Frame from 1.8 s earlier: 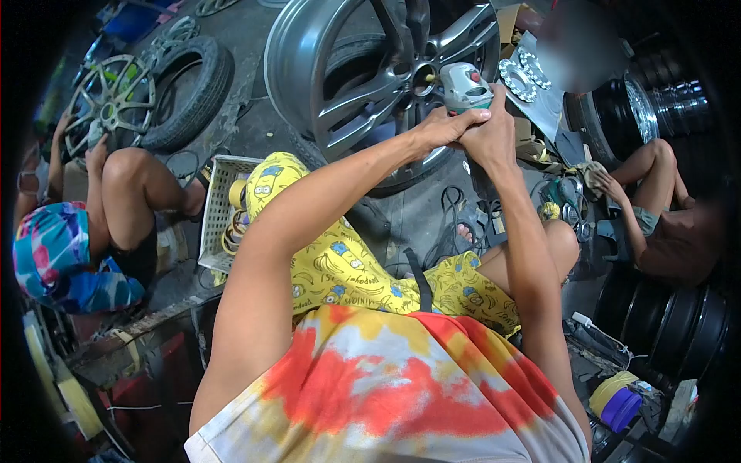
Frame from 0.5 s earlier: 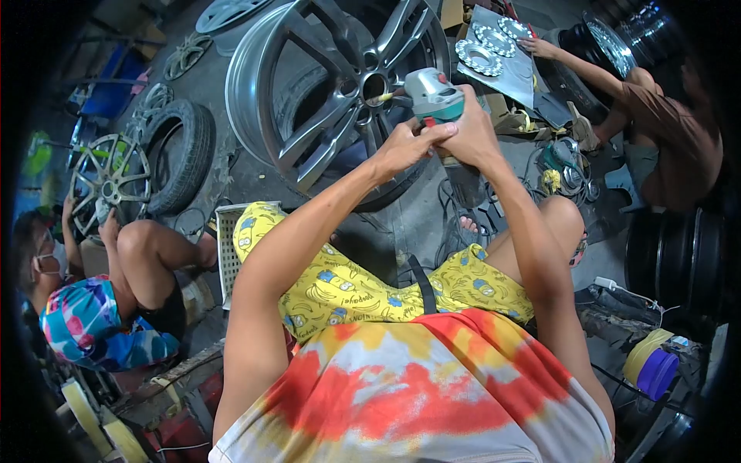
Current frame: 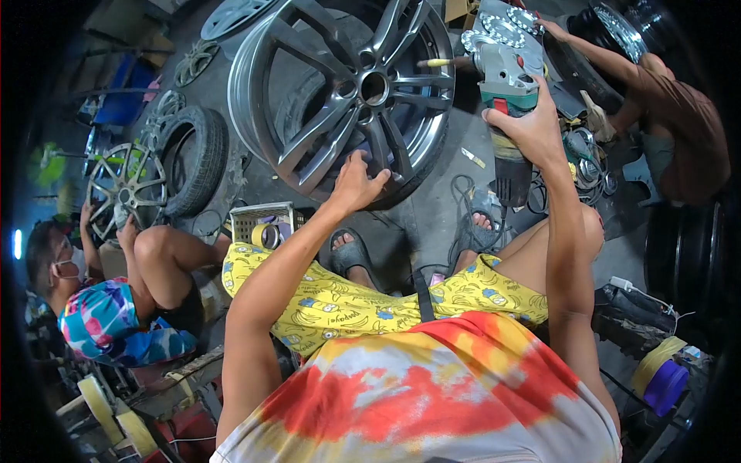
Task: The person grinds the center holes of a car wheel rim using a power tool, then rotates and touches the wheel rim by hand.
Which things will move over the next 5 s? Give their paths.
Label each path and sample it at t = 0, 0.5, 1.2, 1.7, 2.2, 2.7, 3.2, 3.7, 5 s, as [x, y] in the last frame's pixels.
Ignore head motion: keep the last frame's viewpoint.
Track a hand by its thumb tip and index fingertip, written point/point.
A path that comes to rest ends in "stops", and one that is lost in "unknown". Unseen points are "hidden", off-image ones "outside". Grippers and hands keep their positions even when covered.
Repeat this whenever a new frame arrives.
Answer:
gray and green angle grinder: [509, 104] [501, 107] [520, 87] [506, 70] [536, 77] [512, 93] [428, 93] [414, 97] [412, 97]
left hand: [387, 171]/[362, 153] [394, 152]/[387, 147] [387, 219]/[380, 213] [343, 185]/[332, 177] [286, 145]/[278, 165] [353, 156]/[334, 181] [440, 101]/[437, 113] [431, 94]/[432, 100] [428, 91]/[423, 97]
right hand: [488, 111]/[520, 76] [481, 118]/[505, 75] [501, 84]/[508, 63] [488, 67]/[490, 51] [521, 70]/[517, 56] [492, 97]/[509, 64] [415, 110]/[437, 67] [408, 112]/[421, 73] [406, 108]/[426, 76]

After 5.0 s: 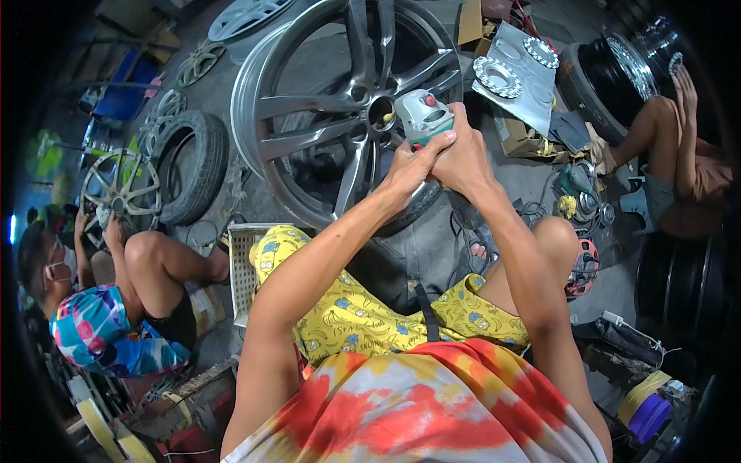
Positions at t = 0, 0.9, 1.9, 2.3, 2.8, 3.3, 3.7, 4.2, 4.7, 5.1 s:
gray and green angle grinder: [431, 131] [425, 131] [412, 125] [396, 119] [402, 114] [428, 135] [435, 138] [434, 144] [437, 143] [433, 148]
left hand: [451, 130]/[439, 130] [444, 134]/[440, 127] [425, 123]/[437, 127] [406, 116]/[429, 123] [413, 116]/[429, 118] [450, 144]/[444, 129] unknown
right hand: [424, 143]/[447, 110] [418, 142]/[435, 109] [409, 137]/[429, 105] [400, 130]/[419, 100] [389, 131]/[418, 95] [418, 154]/[438, 111] [423, 156]/[445, 117] [423, 162]/[444, 122] stops

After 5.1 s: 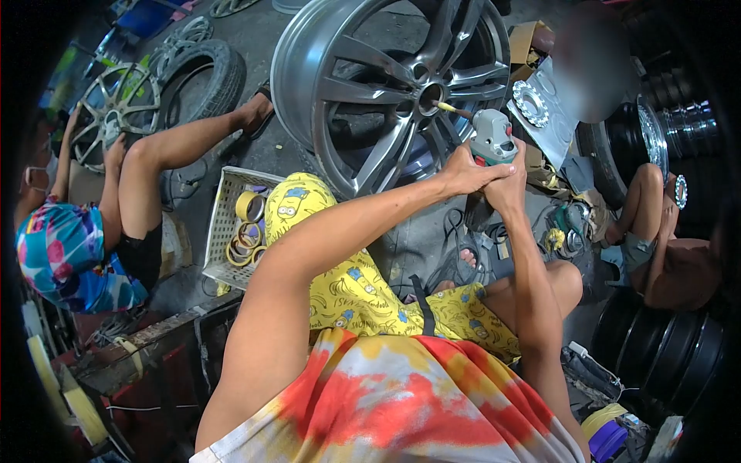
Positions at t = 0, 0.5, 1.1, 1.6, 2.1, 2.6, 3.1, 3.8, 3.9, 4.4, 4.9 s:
gray and green angle grinder: [492, 150] [489, 155] [487, 152] [482, 156] [480, 157] [478, 161] [480, 161] [478, 165] [482, 161] [482, 162] [476, 168]
left hand: [513, 168]/[501, 141] [511, 172]/[498, 145] [508, 168]/[499, 138] [505, 170]/[494, 141] [496, 172]/[481, 144] [498, 177]/[471, 143] [494, 175]/[477, 144] [498, 182]/[457, 152] [499, 176]/[458, 149] [496, 179]/[454, 148] [492, 186]/[447, 154]
right hand: [478, 160]/[507, 135] [475, 164]/[504, 137] [474, 161]/[503, 134] [470, 164]/[497, 138] [467, 165]/[496, 140] [466, 168]/[494, 143] [467, 168]/[496, 143] [463, 173]/[486, 153] [464, 166]/[489, 149] [463, 166]/[487, 151] [460, 177]/[482, 160]

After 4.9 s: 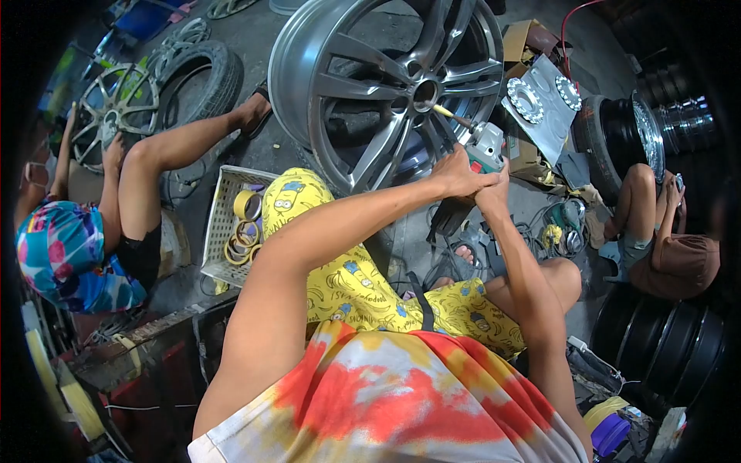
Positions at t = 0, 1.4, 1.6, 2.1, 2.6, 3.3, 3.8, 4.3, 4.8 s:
left hand: [498, 179]/[453, 147] [496, 167]/[478, 136] [495, 170]/[474, 138] [501, 166]/[473, 130] [494, 177]/[457, 152] [496, 174]/[467, 149] [490, 173]/[478, 153] [494, 179]/[446, 151] [501, 170]/[472, 142]
right hand: [466, 170]/[488, 153] [471, 157]/[496, 137] [470, 161]/[496, 139] [472, 156]/[499, 134] [465, 169]/[489, 147] [469, 169]/[493, 149] [468, 168]/[493, 148] [460, 169]/[484, 150] [468, 157]/[500, 143]

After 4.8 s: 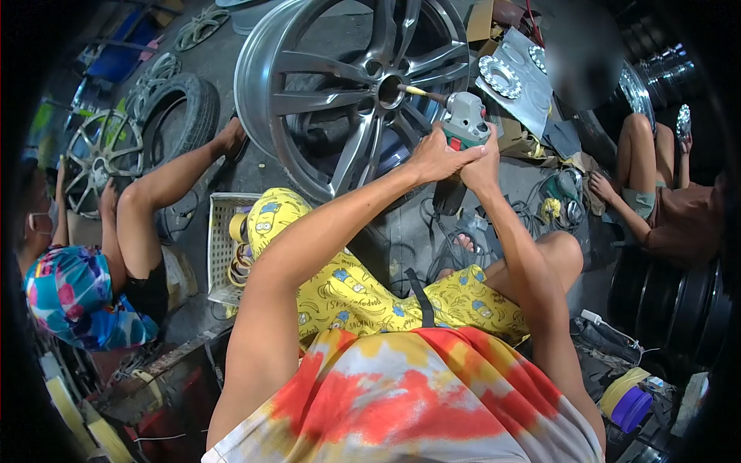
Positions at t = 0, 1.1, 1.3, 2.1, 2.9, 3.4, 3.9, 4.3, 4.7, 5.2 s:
gray and green angle grinder: [462, 135] [457, 148] [453, 152] [449, 124] [444, 111] [448, 113] [441, 109] [430, 84] [428, 74] [435, 76]
left hand: [479, 151]/[448, 128] [479, 163]/[431, 140] [477, 168]/[428, 146] [477, 133]/[464, 116] [467, 116]/[458, 111] [469, 115]/[454, 117] [467, 116]/[462, 108] [443, 78]/[461, 95] [435, 66]/[454, 85] [446, 72]/[455, 88]
right hand: [444, 144]/[475, 123] [441, 154]/[463, 138] [438, 159]/[459, 143] [448, 133]/[469, 108] [446, 120]/[466, 92] [447, 124]/[467, 98] [450, 118]/[465, 92] [440, 90]/[453, 68] [424, 84]/[444, 47] [430, 89]/[452, 51]

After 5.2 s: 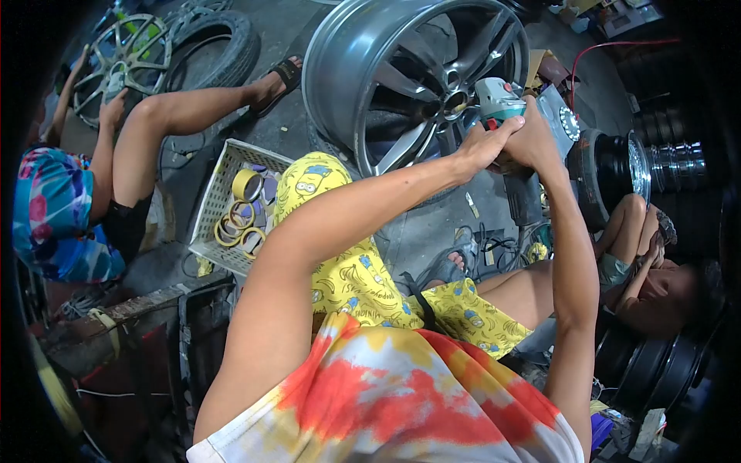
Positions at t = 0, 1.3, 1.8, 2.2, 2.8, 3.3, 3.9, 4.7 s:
gray and green angle grinder: [502, 113] [507, 146] [541, 167] [532, 174] [515, 160] [511, 155] [511, 161] [510, 163]
dark gray double-spoke wheel rim: [431, 97] [435, 95] [442, 95] [452, 99] [444, 100] stops
left hand: [521, 116]/[510, 129] [414, 154]/[398, 141] [413, 146]/[403, 134] [407, 124]/[394, 118] [500, 179]/[477, 170] [531, 170]/[512, 161] [532, 181]/[513, 163] [528, 182]/[517, 162]
right hand: [495, 122]/[521, 98] [496, 155]/[526, 137] [531, 174]/[552, 154] [520, 178]/[546, 157] [500, 162]/[528, 147] [496, 166]/[523, 147] stops

